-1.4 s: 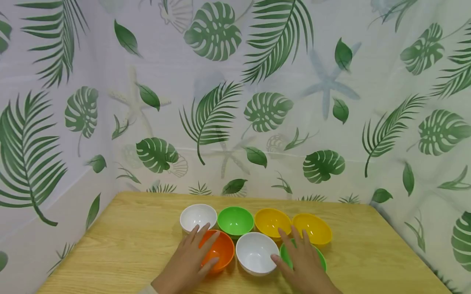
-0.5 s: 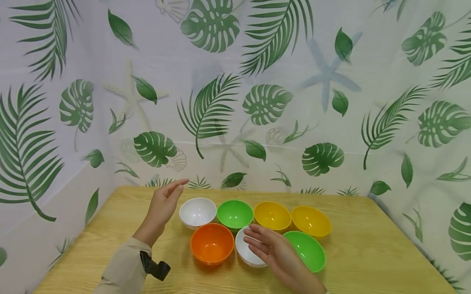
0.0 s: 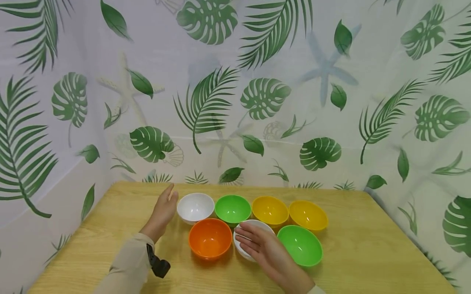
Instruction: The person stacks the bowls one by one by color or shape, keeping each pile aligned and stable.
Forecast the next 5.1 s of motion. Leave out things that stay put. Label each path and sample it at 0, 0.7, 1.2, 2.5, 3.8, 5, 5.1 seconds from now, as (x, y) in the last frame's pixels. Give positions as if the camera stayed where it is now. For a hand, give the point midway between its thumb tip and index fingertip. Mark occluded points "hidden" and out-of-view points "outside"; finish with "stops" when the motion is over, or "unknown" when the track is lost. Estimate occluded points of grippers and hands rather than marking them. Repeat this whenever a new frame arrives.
white plastic bowl: (196, 208) (196, 207) (195, 207) (194, 205) (204, 211) (225, 213) (227, 214)
left hand: (187, 184) (192, 197) (192, 202) (189, 198) (197, 200) (218, 208) (218, 209)
right hand: (251, 217) (248, 219) (247, 220) (244, 210) (236, 211) (245, 214) (247, 215)

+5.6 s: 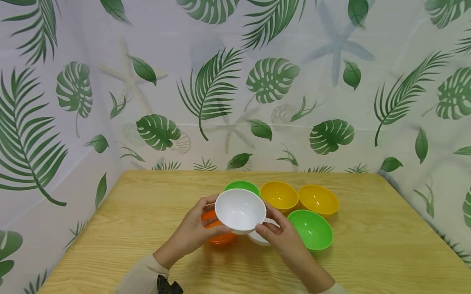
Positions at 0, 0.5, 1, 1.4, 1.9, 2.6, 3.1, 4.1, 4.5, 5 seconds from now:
white plastic bowl: (240, 211) (253, 217) (258, 233) (258, 246) (255, 254) (253, 265) stops
left hand: (234, 206) (243, 209) (249, 222) (249, 235) (248, 244) (249, 255) (247, 257) (246, 255) (245, 250) (240, 236)
right hand: (262, 207) (272, 213) (278, 226) (278, 238) (276, 246) (274, 258) (273, 261) (272, 259) (273, 256) (279, 241)

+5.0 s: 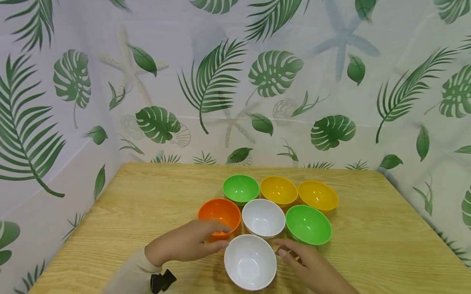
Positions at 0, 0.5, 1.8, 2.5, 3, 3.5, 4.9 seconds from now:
left hand: (239, 231) (255, 190) (264, 193) (266, 195) (260, 196) (259, 201) (256, 206)
right hand: (278, 237) (283, 225) (285, 215) (284, 213) (287, 213) (289, 212) (283, 212)

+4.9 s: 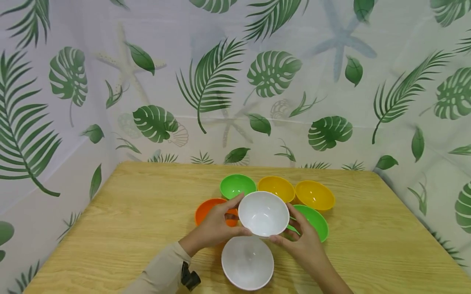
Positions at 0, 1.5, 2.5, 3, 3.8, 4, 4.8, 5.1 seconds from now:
white plastic bowl: (263, 214) (254, 236) (249, 255) (248, 257) (247, 258) (248, 258) (249, 258) (255, 261)
left hand: (254, 205) (246, 221) (243, 246) (243, 249) (243, 249) (243, 249) (246, 242) (248, 237)
right hand: (281, 212) (272, 230) (268, 248) (266, 250) (265, 249) (265, 249) (268, 248) (270, 239)

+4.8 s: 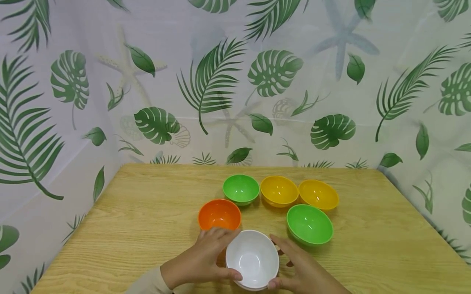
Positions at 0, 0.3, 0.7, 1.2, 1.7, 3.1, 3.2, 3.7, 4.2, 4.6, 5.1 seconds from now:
left hand: (249, 243) (251, 238) (257, 246) (291, 238) (297, 207) (295, 198) (295, 198) (297, 200) (297, 201) (291, 198) (298, 200)
right hand: (271, 249) (274, 240) (288, 234) (310, 228) (325, 220) (335, 218) (329, 215) (327, 219) (327, 220) (326, 214) (331, 217)

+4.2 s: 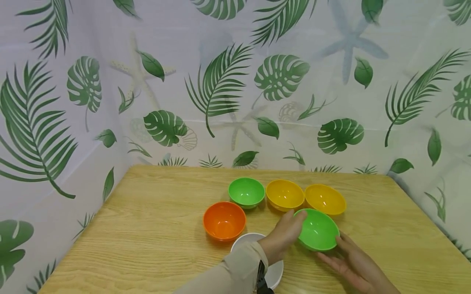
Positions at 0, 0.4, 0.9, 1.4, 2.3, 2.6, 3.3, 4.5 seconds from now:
green plastic bowl: (317, 230) (319, 227) (321, 227) (323, 224) (330, 220) (326, 220) (305, 219) (269, 232)
left hand: (302, 205) (297, 201) (304, 204) (304, 206) (315, 207) (316, 211) (293, 206) (263, 218)
right hand: (334, 225) (332, 219) (338, 222) (338, 222) (342, 219) (341, 219) (321, 215) (287, 225)

